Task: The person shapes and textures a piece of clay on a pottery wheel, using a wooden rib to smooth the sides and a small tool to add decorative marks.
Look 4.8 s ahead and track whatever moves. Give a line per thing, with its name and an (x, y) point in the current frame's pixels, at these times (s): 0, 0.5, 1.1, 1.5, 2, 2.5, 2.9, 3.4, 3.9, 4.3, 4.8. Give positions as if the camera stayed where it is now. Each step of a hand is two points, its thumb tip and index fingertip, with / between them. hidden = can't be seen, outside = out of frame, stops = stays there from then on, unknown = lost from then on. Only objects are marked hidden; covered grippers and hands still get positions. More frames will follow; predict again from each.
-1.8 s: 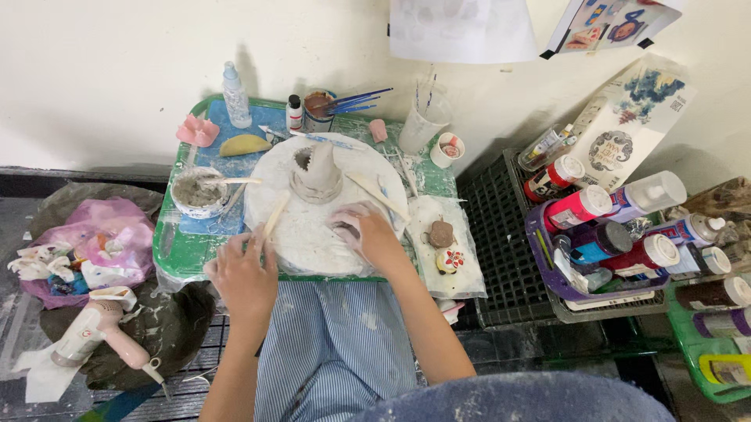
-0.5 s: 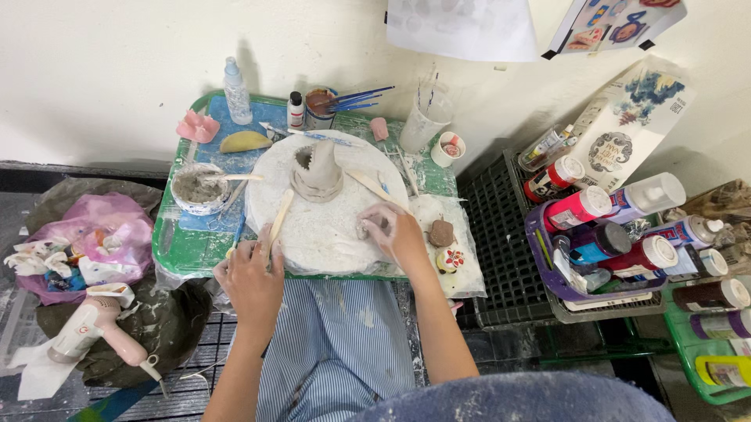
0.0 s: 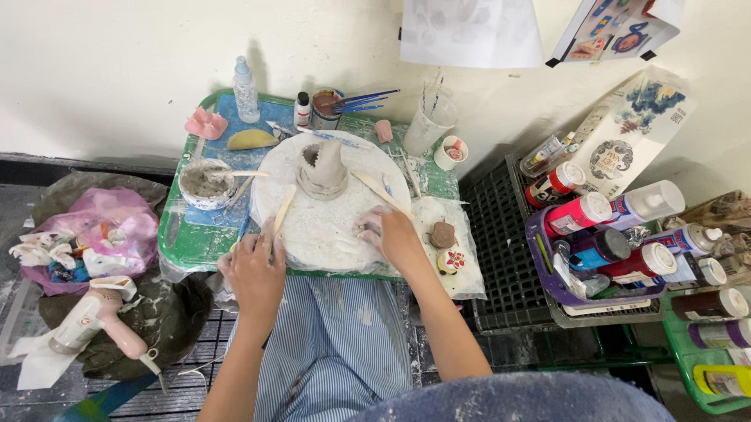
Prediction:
small lump of grey clay: (365, 230) hidden hidden hidden hidden hidden hidden hidden hidden (381, 241) (389, 243)
flat wooden modeling tool: (284, 211) (281, 212) (263, 206) (263, 206) (263, 206) (263, 206) (263, 206) (265, 218) stops
short blue sculpting tool: (387, 188) (387, 188) (387, 188) (387, 188) (387, 188) (387, 188) (387, 188) (391, 203) stops
left hand: (279, 241)/(269, 220) (274, 237)/(262, 222) (309, 255)/(302, 232) (339, 271)/(335, 253) (339, 271)/(330, 256) (338, 271)/(329, 256) (340, 273)/(330, 257) (325, 274)/(317, 261) (327, 272)/(320, 260) (331, 278)/(327, 264) (332, 278)/(329, 265)
right hand: (361, 237)/(360, 226) (380, 237)/(383, 227) (367, 237)/(368, 228) (347, 234)/(348, 226) (341, 217)/(338, 209) (359, 249)/(357, 244) (357, 230)/(364, 222) (339, 231)/(335, 218) (361, 250)/(355, 240) (377, 242)/(370, 230) (397, 247)/(391, 230)

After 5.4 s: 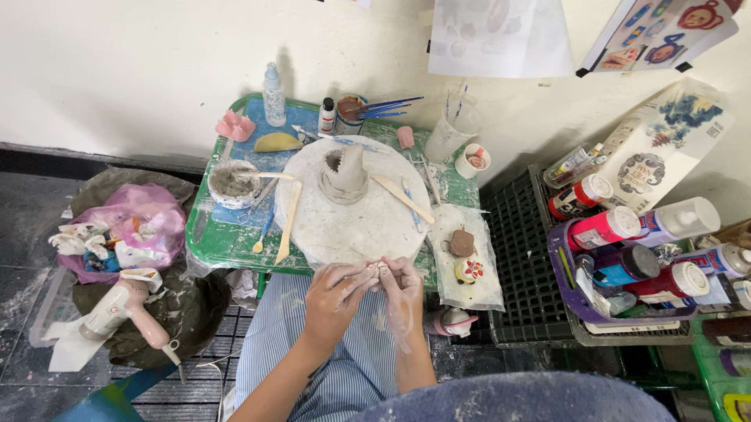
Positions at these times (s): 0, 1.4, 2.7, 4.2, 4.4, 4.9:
round white pottery wheel: (353, 203) (353, 203) (356, 204) (350, 181) stops
grey clay shark-head sculpture: (344, 175) (344, 175) (364, 168) (360, 150) stops
small lump of grey clay: (378, 271) (355, 271) (331, 204) stops
flat wooden modeling tool: (289, 222) (289, 222) (289, 222) (279, 269) (262, 263) (264, 235)
wooden clay knife: (402, 198) (402, 198) (418, 180) hidden (304, 263) (295, 236)
short blue sculpting tool: (411, 205) (411, 205) (429, 213) (292, 249) (268, 258) (281, 215)
blue and white sculpting tool: (350, 143) (350, 143) (394, 150) (400, 153) stops
left hand: (369, 284)/(371, 269) (353, 280)/(351, 265) (315, 218)/(307, 199) (276, 268)/(282, 262) (266, 276)/(275, 272) (287, 229)/(276, 237)
right hand: (383, 266)/(382, 263) (373, 266)/(368, 256) (433, 203)/(433, 195) (306, 271)/(322, 267) (273, 283)/(282, 276) (301, 253)/(301, 264)

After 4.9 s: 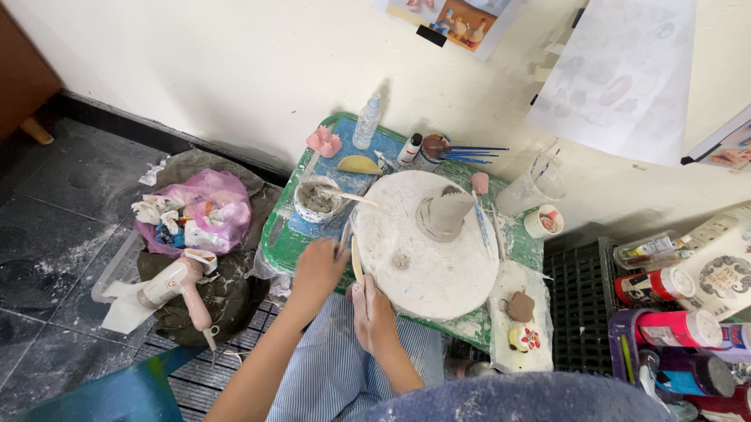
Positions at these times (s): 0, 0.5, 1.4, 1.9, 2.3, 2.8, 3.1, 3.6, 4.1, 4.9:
flat wooden modeling tool: (337, 264) (351, 235) (351, 235) (354, 238) (357, 240) hidden hidden hidden hidden (352, 252)
wooden clay knife: (357, 265) (369, 258) (389, 252) (380, 264) (386, 261) (387, 267) (386, 266) (383, 268) (385, 271) (419, 265)
left hand: (347, 252)/(333, 257) (331, 252)/(323, 239) (362, 249)/(351, 231) (356, 249)/(353, 237) (358, 252)/(355, 238) (361, 224)/(359, 207) (370, 212)/(372, 193) (368, 202)/(368, 182) (366, 213)/(369, 201) (325, 259)/(332, 243)
right hand: (359, 284)/(354, 293) (369, 276)/(360, 282) (388, 268)/(372, 275) (383, 282)/(380, 285) (388, 280)/(382, 279) (390, 280)/(384, 281) (389, 281)/(383, 278) (386, 281)/(382, 284) (387, 283)/(383, 287) (452, 307)/(457, 300)

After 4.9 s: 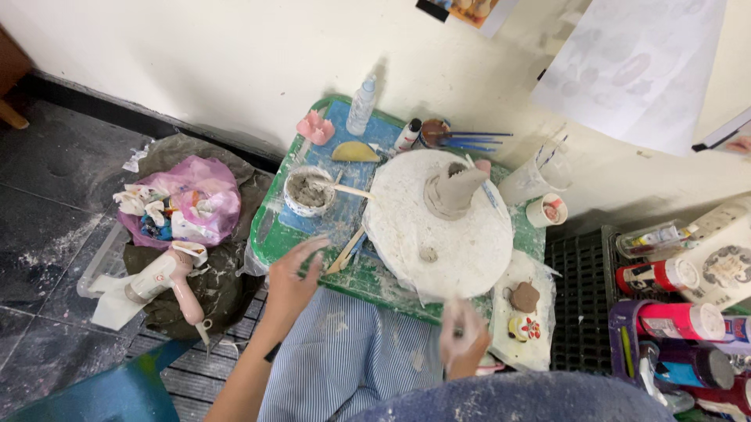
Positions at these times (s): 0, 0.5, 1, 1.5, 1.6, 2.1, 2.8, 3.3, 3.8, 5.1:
flat wooden modeling tool: (346, 251) (346, 251) (359, 243) hidden hidden hidden hidden hidden hidden (361, 234)
wooden clay knife: (410, 256) (429, 252) stops
left hand: (320, 255)/(327, 239) (305, 279)/(334, 287) (309, 264)/(341, 282) (311, 264)/(346, 286) (311, 263)/(347, 284) (310, 263)/(347, 283) (310, 263)/(343, 285) (303, 253)/(342, 286) (297, 249)/(341, 286) (296, 253)/(332, 287)
right hand: (451, 303)/(456, 296) (359, 282)/(363, 260) (338, 258)/(343, 229) (357, 241)/(366, 214) (360, 237)/(367, 214) (366, 246)/(361, 215) (341, 225)/(348, 188) (342, 238)/(336, 208) (336, 224)/(335, 201) (324, 250)/(317, 225)

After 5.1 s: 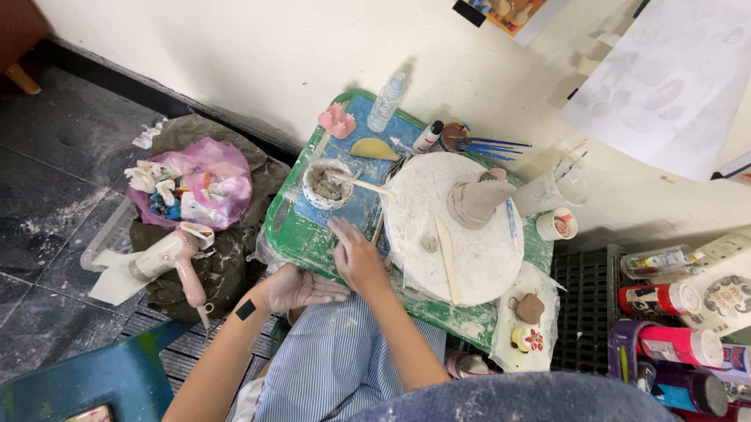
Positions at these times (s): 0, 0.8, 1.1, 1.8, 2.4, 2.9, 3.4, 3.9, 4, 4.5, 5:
left hand: (307, 246)/(340, 283) (309, 245)/(338, 269) (308, 251)/(335, 270) (314, 256)/(336, 268) (308, 259)/(329, 273) (314, 261)/(336, 281) (311, 257)/(331, 268) (301, 256)/(323, 268) (304, 262)/(324, 272) (315, 262)/(336, 271) (315, 266)/(339, 279)
right hand: (338, 246)/(331, 220) (330, 270)/(329, 243) (322, 286)/(316, 260) (329, 272)/(324, 245) (336, 274)/(335, 249) (339, 236)/(350, 212) (316, 267)/(315, 239) (317, 268)/(319, 239) (313, 269)/(321, 235) (337, 300)/(340, 270) (351, 293)/(391, 266)

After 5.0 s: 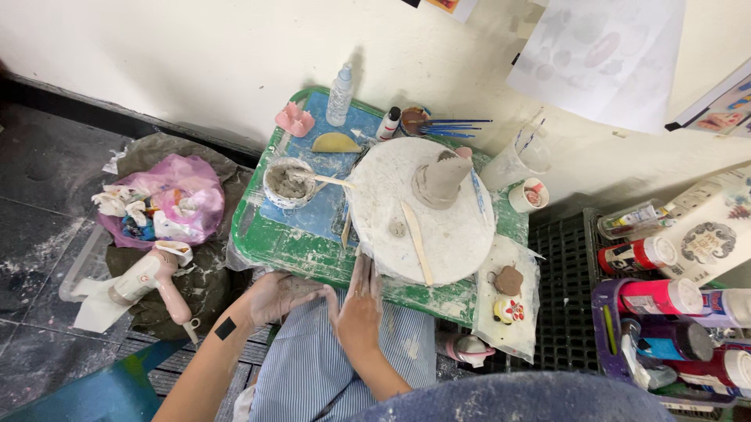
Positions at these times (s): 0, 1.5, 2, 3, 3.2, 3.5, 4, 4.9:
left hand: (292, 264)/(318, 275) (295, 258)/(327, 269) (293, 258)/(326, 269) (267, 259)/(300, 273) (260, 259)/(292, 270) (296, 272)/(325, 288) (317, 276)/(339, 286) (306, 273)/(329, 283)
right hand: (328, 287)/(365, 256) (324, 260)/(325, 254) (327, 258)/(330, 253) (232, 227)/(240, 215) (200, 195)/(184, 182) (338, 249)/(334, 234) (337, 272)/(328, 251) (332, 282)/(330, 259)

